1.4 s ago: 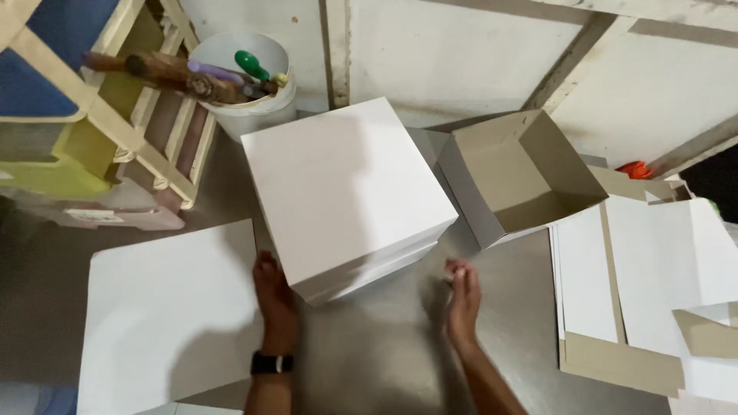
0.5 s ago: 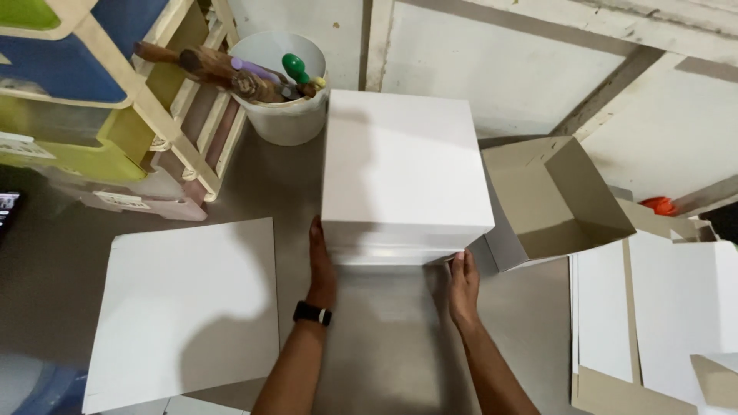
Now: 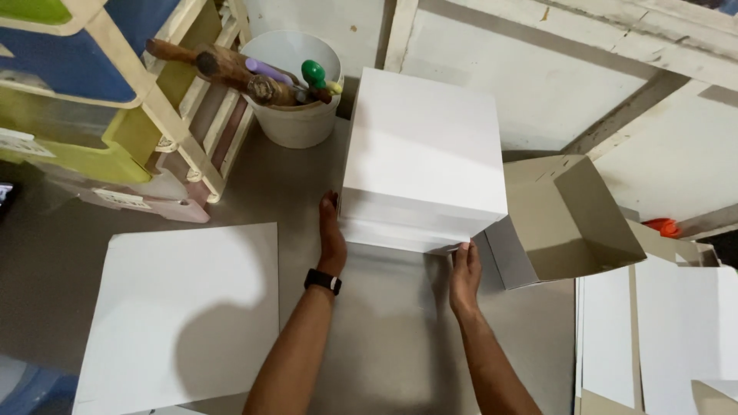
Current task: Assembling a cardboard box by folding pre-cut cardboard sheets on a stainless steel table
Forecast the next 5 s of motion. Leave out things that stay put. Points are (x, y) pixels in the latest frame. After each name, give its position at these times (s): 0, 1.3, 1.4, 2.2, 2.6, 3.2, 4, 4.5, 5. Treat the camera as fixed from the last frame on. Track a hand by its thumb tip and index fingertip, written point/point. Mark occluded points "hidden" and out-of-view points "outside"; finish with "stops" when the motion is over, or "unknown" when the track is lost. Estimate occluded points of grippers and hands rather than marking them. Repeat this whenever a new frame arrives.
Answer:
white lidded cardboard box: (422, 161) (418, 150) (419, 150) (412, 144) (410, 151) stops
square white and brown cardboard sheet: (184, 317) (184, 317) (184, 317) (184, 317) (184, 317) (209, 315) (241, 315) (248, 315) (264, 311)
left hand: (322, 199)/(328, 190) (336, 191)/(334, 182) (339, 192)/(333, 184) (342, 185)/(326, 180) (267, 261)/(228, 251) (142, 387)/(95, 403) (168, 400)/(164, 400) (169, 403)/(151, 391) outside/(176, 410)
right hand: (466, 241)/(462, 230) (468, 224)/(472, 214) (468, 224)/(472, 215) (441, 232)/(452, 223) (450, 290)/(456, 283) (451, 304)/(456, 302) (334, 342)/(348, 339) (328, 349)/(338, 337) (356, 356)/(355, 353)

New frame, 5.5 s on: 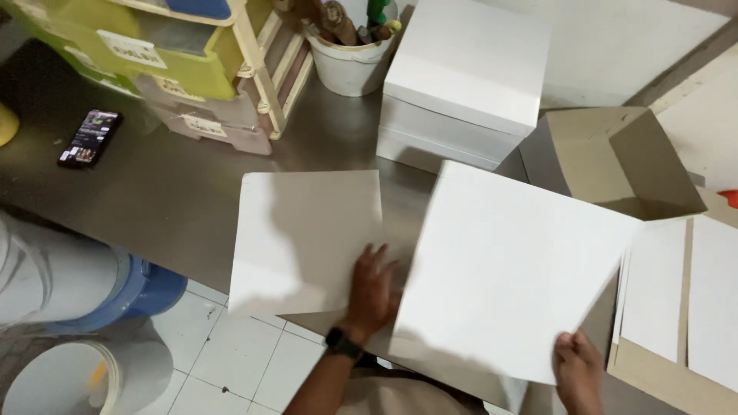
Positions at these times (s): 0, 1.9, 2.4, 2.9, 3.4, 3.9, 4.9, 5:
square white and brown cardboard sheet: (507, 277) (448, 292) (466, 282) (472, 276) (470, 273) (468, 272) (465, 265) (466, 264)
left hand: (401, 285)/(399, 262) (325, 275)/(353, 286) (399, 325)/(401, 307) (429, 341)/(449, 335) (431, 338)/(435, 333) (425, 334)/(428, 330) (432, 322)/(429, 320) (448, 324)/(444, 322)
right hand: (563, 332)/(562, 355) (522, 366)/(512, 359) (492, 358)/(485, 349) (486, 347)/(477, 342) (495, 352)/(494, 349) (500, 351)/(499, 348) (480, 341)/(479, 334) (471, 336)/(472, 326)

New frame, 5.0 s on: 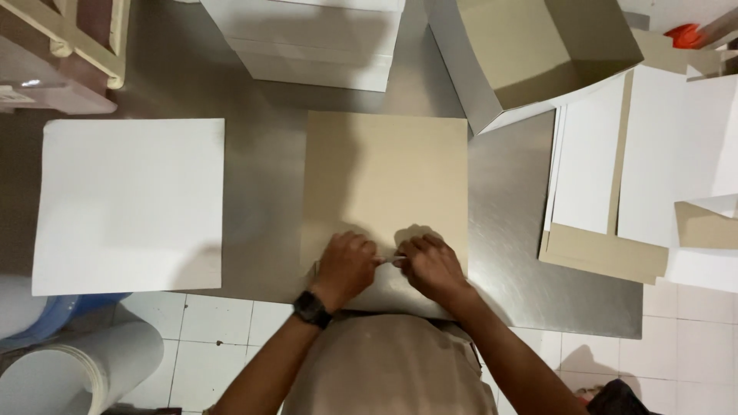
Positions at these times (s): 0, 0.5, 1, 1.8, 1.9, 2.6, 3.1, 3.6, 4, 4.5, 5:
square white and brown cardboard sheet: (386, 188) (386, 180) (384, 170) (388, 177) (389, 177) (385, 179) (386, 173) (387, 172) (383, 169) (376, 170) (374, 173)
left hand: (374, 258)/(371, 256) (392, 244)/(385, 238) (394, 231)/(386, 201) (347, 248)/(352, 211) (345, 248)/(348, 208) (354, 254)/(340, 189) (332, 252)/(342, 192) (319, 249)/(339, 192) (315, 248)/(337, 191) (316, 246)/(335, 190) (315, 245)/(326, 182)
right hand: (402, 263)/(402, 252) (389, 249)/(397, 235) (393, 228)/(389, 201) (396, 253)/(384, 211) (399, 258)/(382, 210) (361, 252)/(347, 198) (429, 256)/(425, 203) (431, 253)/(423, 199) (394, 252)/(388, 197) (339, 251)/(339, 195) (326, 250)/(326, 191)

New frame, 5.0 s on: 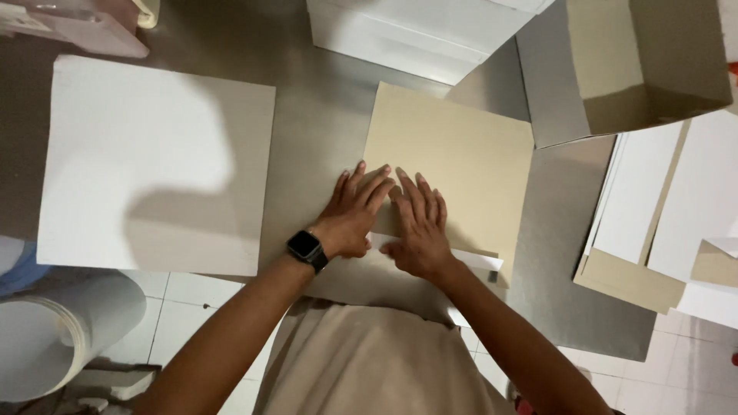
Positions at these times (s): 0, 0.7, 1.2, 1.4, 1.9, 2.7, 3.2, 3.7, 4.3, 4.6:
square white and brown cardboard sheet: (444, 182) (448, 183) (449, 192) (456, 198) (457, 204) (448, 200) (443, 200) (448, 204) (482, 231) (477, 213)
left hand: (367, 248)/(390, 184) (367, 252)/(393, 190) (486, 275)/(490, 270) (502, 275)/(502, 274) (512, 292)/(499, 291) (509, 280)/(504, 280) (507, 278)/(498, 277) (524, 278)/(526, 268) (483, 341)/(482, 348) (418, 300)/(421, 295)
right hand: (379, 255)/(390, 194) (486, 275)/(512, 234) (505, 303)/(517, 288) (516, 296)/(518, 289) (518, 276)/(519, 268) (508, 280)/(509, 247) (506, 276)/(513, 253) (545, 280)/(540, 263) (549, 256)/(544, 257) (516, 277)/(512, 281)

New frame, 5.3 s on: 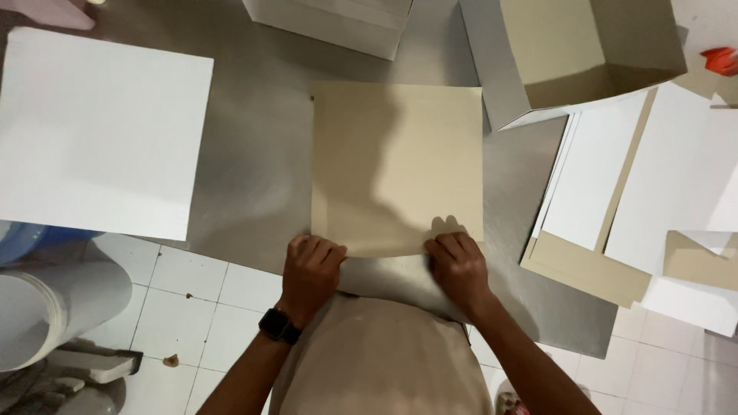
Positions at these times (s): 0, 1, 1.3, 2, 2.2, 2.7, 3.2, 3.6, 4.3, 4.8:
left hand: (344, 252)/(343, 252) (343, 234)/(335, 227) (369, 241)/(347, 234) (365, 240)/(347, 239) (366, 234)/(346, 233) (362, 237)/(344, 232) (345, 243)/(331, 239) (324, 242)/(310, 239) (329, 242)/(311, 233) (344, 241)/(319, 216)
right hand: (432, 244)/(428, 247) (426, 239)/(429, 214) (425, 243)/(424, 220) (409, 248)/(405, 218) (384, 242)/(378, 216) (388, 245)/(378, 217) (426, 246)/(421, 220) (460, 244)/(459, 213) (432, 246)/(431, 217) (387, 246)/(381, 212)

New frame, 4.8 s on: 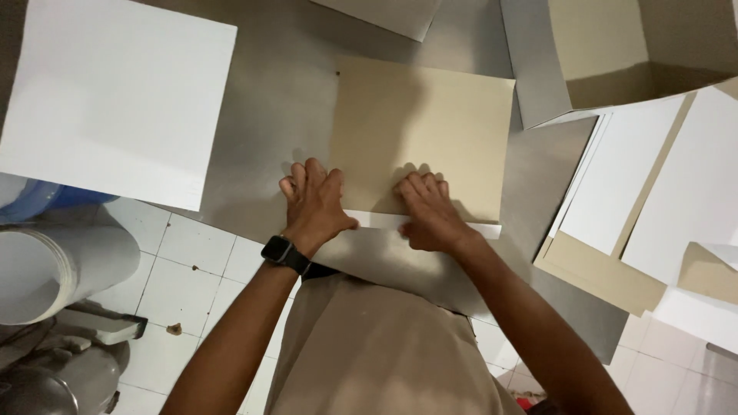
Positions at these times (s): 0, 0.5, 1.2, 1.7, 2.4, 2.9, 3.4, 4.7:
square white and brown cardboard sheet: (419, 146) (420, 149) (422, 149) (415, 148) (395, 143) (357, 161) (341, 180) (336, 178)
left hand: (359, 226)/(336, 198) (356, 228)/(339, 195) (351, 219)/(351, 191) (456, 235)/(455, 239) (431, 250)/(417, 248) (430, 251)/(430, 249) (426, 252)/(437, 236) (432, 250)/(432, 243)
right hand: (402, 234)/(399, 200) (390, 231)/(388, 199) (496, 244)/(507, 224) (467, 248)/(483, 243) (454, 243)/(445, 243) (443, 246)/(457, 235) (449, 227)/(456, 225) (439, 257)/(437, 232)

